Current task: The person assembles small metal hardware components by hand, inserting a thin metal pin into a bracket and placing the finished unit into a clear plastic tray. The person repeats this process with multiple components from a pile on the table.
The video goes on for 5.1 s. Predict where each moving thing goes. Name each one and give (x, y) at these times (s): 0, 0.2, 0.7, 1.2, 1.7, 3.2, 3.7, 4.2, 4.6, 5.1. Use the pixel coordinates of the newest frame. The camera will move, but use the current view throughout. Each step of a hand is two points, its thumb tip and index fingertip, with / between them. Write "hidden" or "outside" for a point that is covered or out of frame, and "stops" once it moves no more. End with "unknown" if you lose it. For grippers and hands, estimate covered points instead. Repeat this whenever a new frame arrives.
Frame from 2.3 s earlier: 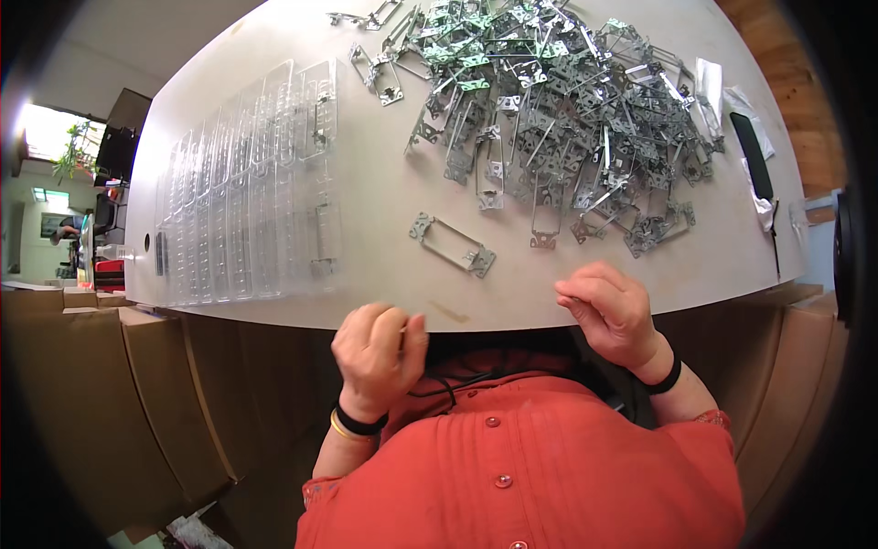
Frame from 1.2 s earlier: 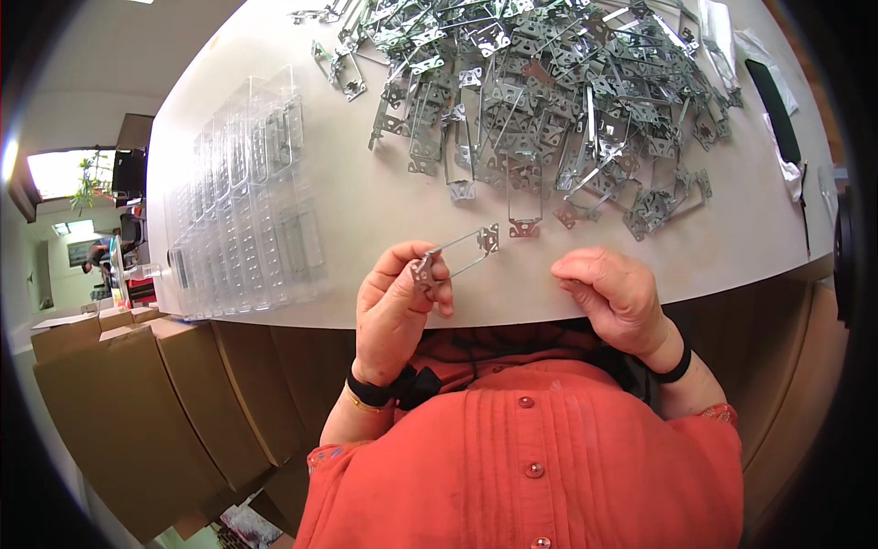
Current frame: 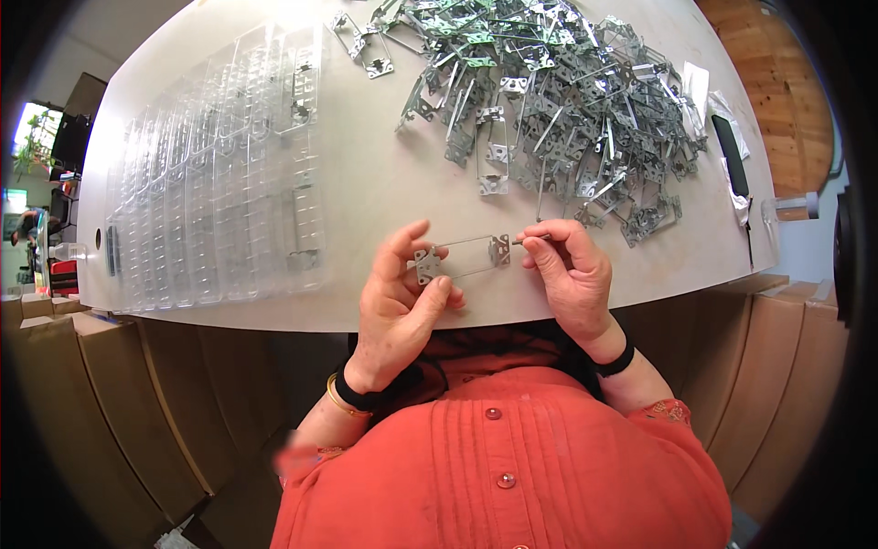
thin metal pin: (521, 242) (521, 241) (522, 245) (523, 245) (520, 245) (516, 250) (517, 248) (516, 255) (513, 257) (510, 260)
left hand: (445, 278)/(428, 227) (450, 285)/(439, 237) (450, 287)/(441, 239) (453, 288)/(441, 241) (453, 287)/(442, 241) (447, 279)/(433, 234) (447, 278)/(433, 233) (446, 278)/(434, 233) (446, 273)/(436, 225) (437, 248)/(420, 222)
right hand: (528, 244)/(529, 234) (528, 244)/(528, 232) (527, 248)/(525, 236) (522, 249)/(524, 238) (521, 250)/(523, 239) (520, 253)/(523, 243) (516, 253)/(520, 243) (520, 253)/(528, 251) (519, 255)/(524, 250) (506, 274)/(513, 272)

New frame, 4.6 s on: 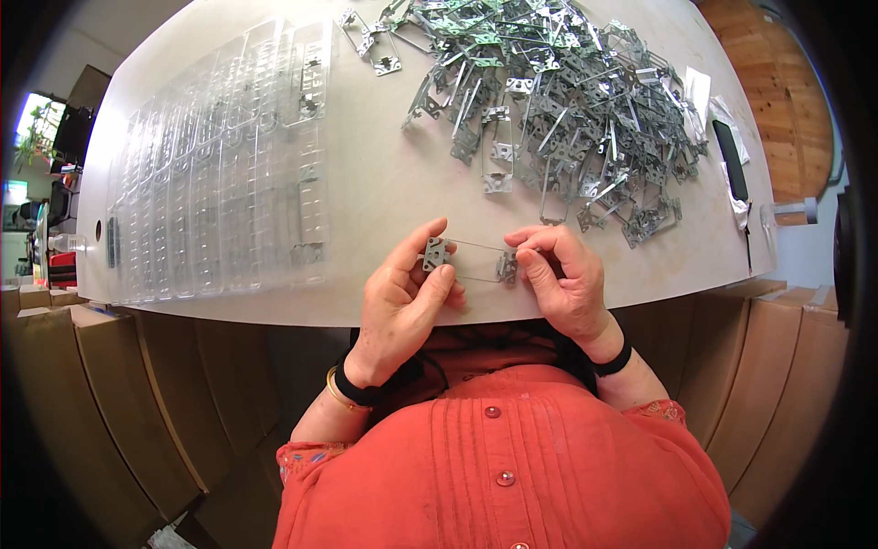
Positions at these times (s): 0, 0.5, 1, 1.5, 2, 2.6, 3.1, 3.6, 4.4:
rectangular metal bracket: (472, 261) (464, 252) (453, 255) (447, 239) (455, 249) (489, 254) (492, 255) stops
left hand: (448, 270)/(439, 222) (440, 245)/(423, 220) (438, 242)/(434, 213) (435, 247)/(435, 222) (458, 263)/(452, 222) (483, 280)/(484, 240) (484, 281)/(485, 244) stops
right hand: (521, 253)/(526, 249) (508, 272)/(515, 270) (516, 265)/(512, 255) (516, 259)/(508, 245) (522, 256)/(520, 244) (528, 255)/(524, 245) (520, 257)/(522, 248) stops

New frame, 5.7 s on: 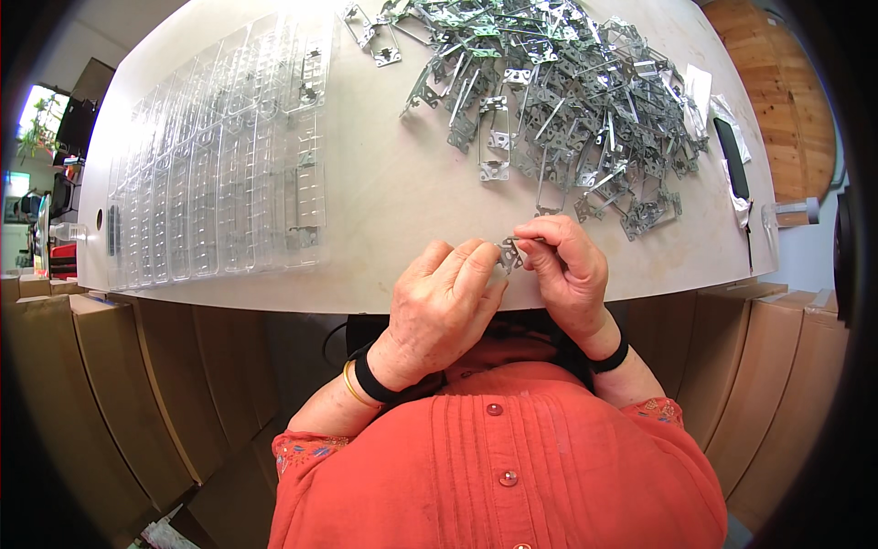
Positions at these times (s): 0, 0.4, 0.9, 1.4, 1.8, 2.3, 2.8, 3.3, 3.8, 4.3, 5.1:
rectangular metal bracket: (503, 258) (503, 258) (503, 259) (502, 259) (501, 259) (500, 260) (503, 255) (509, 251) (447, 248) (457, 251) (468, 258)
thin metal pin: (519, 237) (517, 239) (514, 239) hidden hidden hidden (524, 251) (548, 240) stops
left hand: (491, 281)/(495, 250) (492, 281)/(497, 250) (492, 281)/(497, 250) (492, 282)/(495, 248) (492, 281)/(495, 249) (491, 283)/(495, 249) (489, 274)/(496, 235) (494, 265)/(509, 226) (448, 266)/(425, 212) (425, 278)/(415, 239) (445, 278)/(443, 271)
right hand: (521, 244)/(522, 233) (519, 244)/(524, 235) (519, 244)/(521, 233) (517, 246)/(523, 236) (518, 245)/(522, 234) (517, 245)/(524, 239) (530, 246)/(531, 236) (555, 241)/(552, 233) (550, 237)/(546, 234) (546, 238)/(543, 235) (548, 228)/(544, 230)

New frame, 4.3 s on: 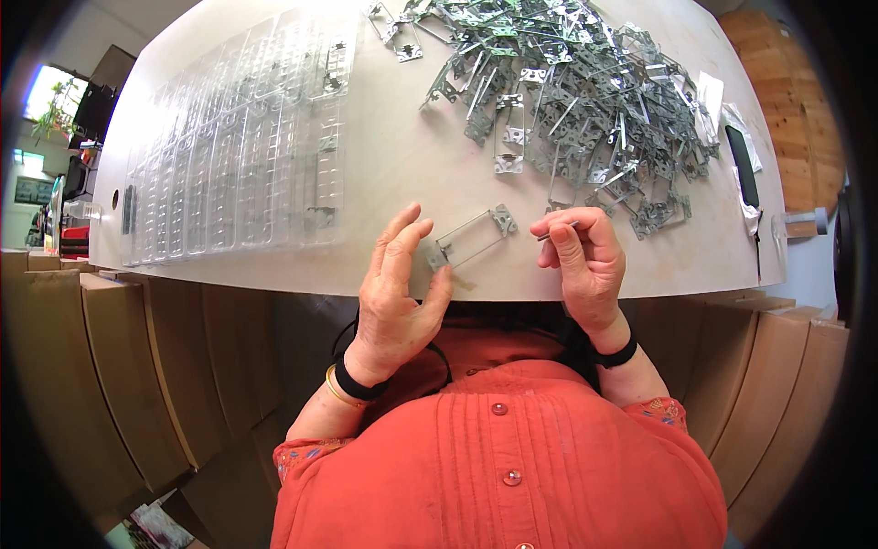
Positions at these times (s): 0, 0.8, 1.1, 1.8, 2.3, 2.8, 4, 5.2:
rectangular metal bracket: (471, 239) (480, 248) (436, 233) (95, 255) (96, 245) (117, 221) (137, 225) (137, 222)
left hand: (438, 265)/(430, 225) (457, 266)/(455, 259) (417, 264)/(408, 257) (124, 258)/(123, 257) (117, 250)/(117, 251) (132, 233)/(132, 234) (141, 230)/(144, 232) (143, 231)/(143, 232)
right hand: (558, 230)/(554, 227) (560, 222)/(555, 223) (554, 215)/(552, 220) (547, 206)/(547, 212) (549, 201)/(552, 209) (561, 200)/(566, 211) (564, 201)/(570, 212) (568, 206)/(570, 217)

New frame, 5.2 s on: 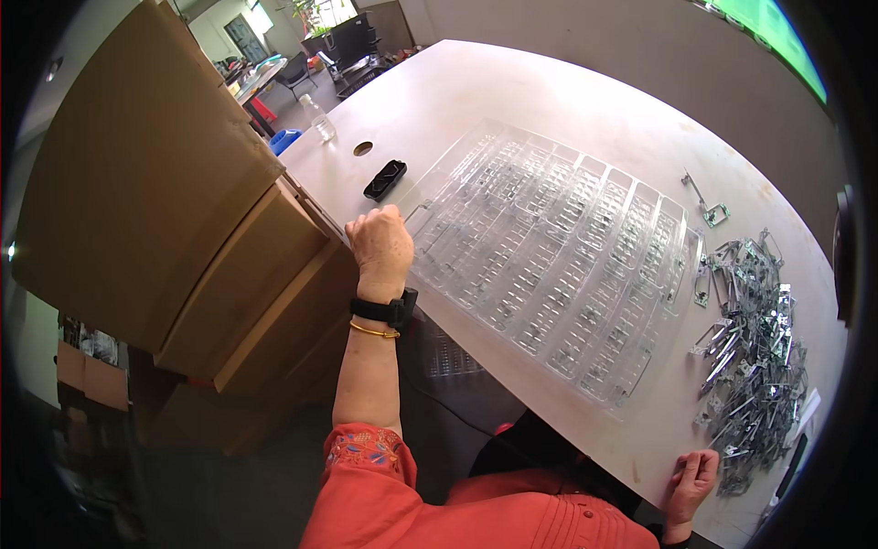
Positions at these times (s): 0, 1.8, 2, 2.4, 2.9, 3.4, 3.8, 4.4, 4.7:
rectangular metal bracket: (718, 402) (718, 402) (718, 402) (718, 402) (718, 402) (720, 396) (714, 392) (669, 438) (666, 439)
left hand: (400, 220)/(396, 219) (371, 266)/(364, 241) (370, 274)/(363, 248) (412, 326)/(414, 297) (666, 463)/(688, 443) (692, 433)/(705, 406) (682, 427)/(692, 419) (629, 467)/(651, 447) (637, 464)/(656, 446)
right hand: (696, 452)/(692, 459) (693, 454)/(690, 460) (692, 455)/(689, 461) (685, 456)/(682, 464) (679, 466)/(679, 466) (692, 484)/(689, 483) (687, 495)/(686, 490) (689, 495)/(689, 491) (692, 490)/(693, 488)

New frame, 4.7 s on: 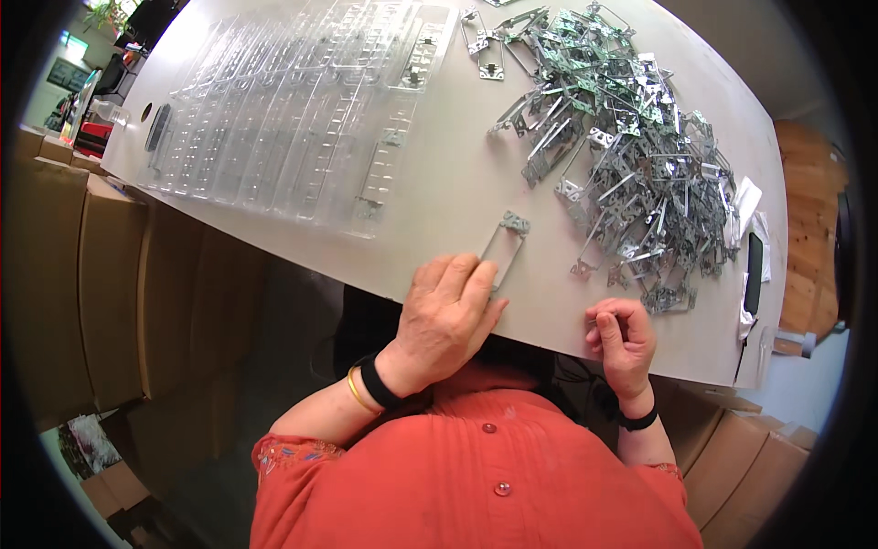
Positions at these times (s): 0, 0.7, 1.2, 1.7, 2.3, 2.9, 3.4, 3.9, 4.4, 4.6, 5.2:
thin metal pin: hidden hidden hidden hidden hidden (538, 301) (549, 298) (556, 294) (554, 292) (552, 289) (539, 302)
rectangular metal bracket: (499, 254) (483, 268) (487, 264) (498, 260) (507, 265) (496, 249) (499, 251) (494, 243) (499, 241) (498, 245) (497, 263)
left hand: (486, 297)/(492, 266) (453, 295)/(450, 253) (457, 291)/(462, 261) (470, 282)/(472, 245) (486, 281)/(486, 233) (518, 307)/(520, 275) (516, 303)/(513, 287) (512, 297)/(506, 284) (515, 295)/(511, 279) (511, 297)/(508, 282) (499, 322)/(505, 299)
right hand: (600, 316)/(601, 313) (562, 306)/(562, 303) (539, 290)/(541, 288) (551, 295)/(553, 296) (550, 302)/(552, 302) (546, 299)/(546, 295) (559, 290)/(558, 289) (566, 285)/(564, 287) (563, 283)/(562, 286) (563, 280)/(562, 283) (551, 291)/(550, 294)

